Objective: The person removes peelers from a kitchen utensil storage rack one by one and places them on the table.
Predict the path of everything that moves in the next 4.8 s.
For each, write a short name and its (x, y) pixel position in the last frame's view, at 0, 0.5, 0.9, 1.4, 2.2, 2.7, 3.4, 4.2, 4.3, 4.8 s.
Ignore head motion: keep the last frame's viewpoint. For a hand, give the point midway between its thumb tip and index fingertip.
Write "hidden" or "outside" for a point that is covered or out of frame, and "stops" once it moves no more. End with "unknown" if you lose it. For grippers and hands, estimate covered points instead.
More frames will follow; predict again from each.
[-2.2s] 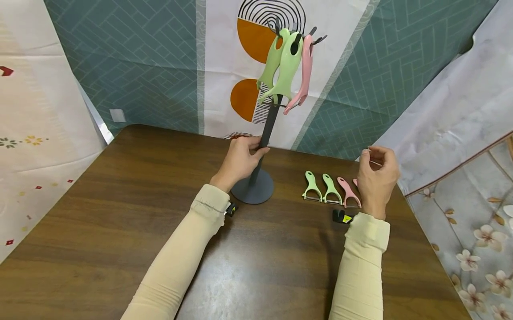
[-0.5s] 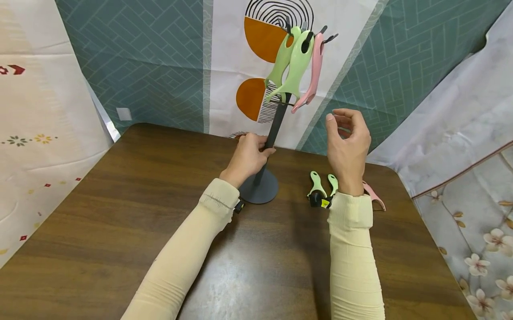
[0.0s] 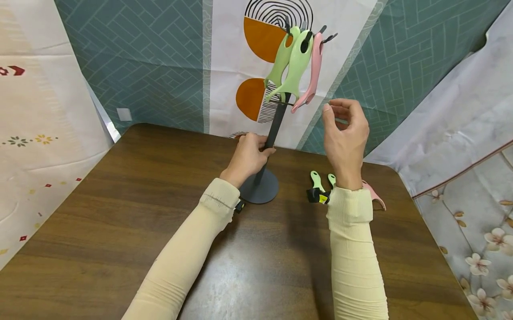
pink peeler: (314, 75) (314, 75) (314, 75) (314, 75) (315, 74) (319, 70) (327, 67) (334, 72) (334, 74) (335, 81)
right hand: (326, 102) (321, 93) (318, 85) (313, 82) (309, 82) (312, 79) (320, 75) (326, 80) (326, 81) (329, 88)

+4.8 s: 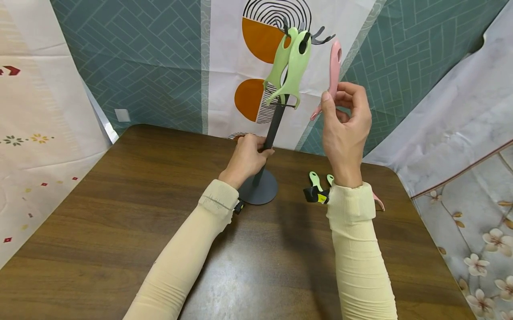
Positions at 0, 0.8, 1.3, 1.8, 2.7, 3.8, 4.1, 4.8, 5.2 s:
pink peeler: (333, 82) (328, 103) (326, 110) (323, 119) (315, 136) (321, 156) (320, 163) (321, 176) (319, 184)
right hand: (327, 89) (323, 107) (320, 114) (319, 123) (310, 139) (317, 159) (317, 166) (317, 180) (317, 188)

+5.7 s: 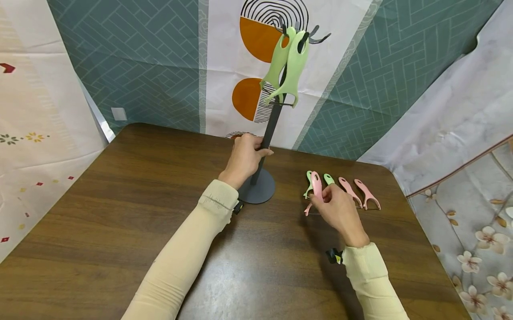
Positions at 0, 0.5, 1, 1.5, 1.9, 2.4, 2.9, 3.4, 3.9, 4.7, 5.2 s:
pink peeler: (317, 194) (317, 202) (317, 208) (317, 213) (317, 216) (316, 220) stops
left hand: (270, 146) (270, 146) (270, 147) (271, 148) (271, 150) (271, 149) (271, 152) (270, 152) (270, 152) (268, 156) (270, 140)
right hand: (315, 199) (316, 207) (316, 213) (316, 217) (316, 219) (315, 222) (315, 224) (315, 224) (314, 222) (315, 197) (314, 185)

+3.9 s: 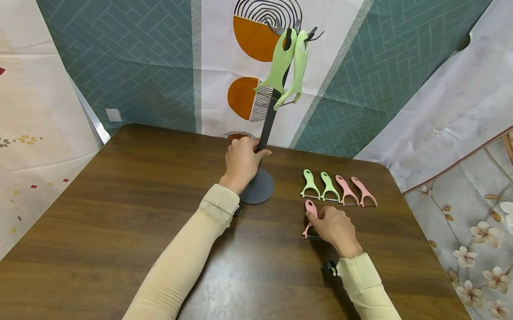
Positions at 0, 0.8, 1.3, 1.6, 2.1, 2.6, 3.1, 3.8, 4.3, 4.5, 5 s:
left hand: (266, 151) (264, 155) (266, 139) (267, 130) (269, 140) stops
right hand: (311, 220) (311, 195) (311, 183) (310, 176) (305, 168) (299, 157) (302, 143) (301, 127) (297, 116) (297, 112) (298, 102)

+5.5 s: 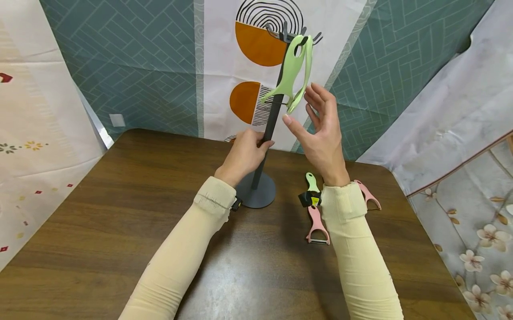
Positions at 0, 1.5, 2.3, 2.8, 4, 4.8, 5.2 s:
light green peeler: (307, 74) (313, 69) (317, 66) (320, 72) (326, 97) (327, 114) (327, 121)
right hand: (298, 100) (296, 94) (301, 94) (303, 99) (309, 116) (312, 132) (313, 139)

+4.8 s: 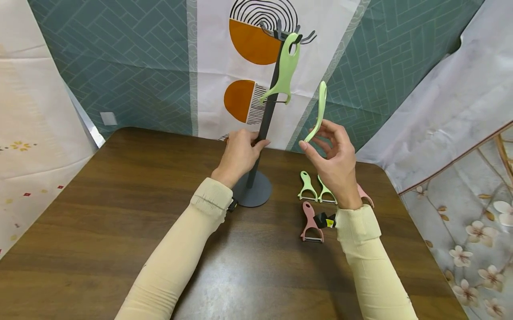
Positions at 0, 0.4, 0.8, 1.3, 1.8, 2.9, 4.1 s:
light green peeler: (321, 114) (321, 121) (321, 128) (325, 137) (329, 144) (331, 158) (329, 173)
right hand: (306, 132) (307, 138) (308, 145) (312, 153) (317, 158) (321, 172) (318, 186)

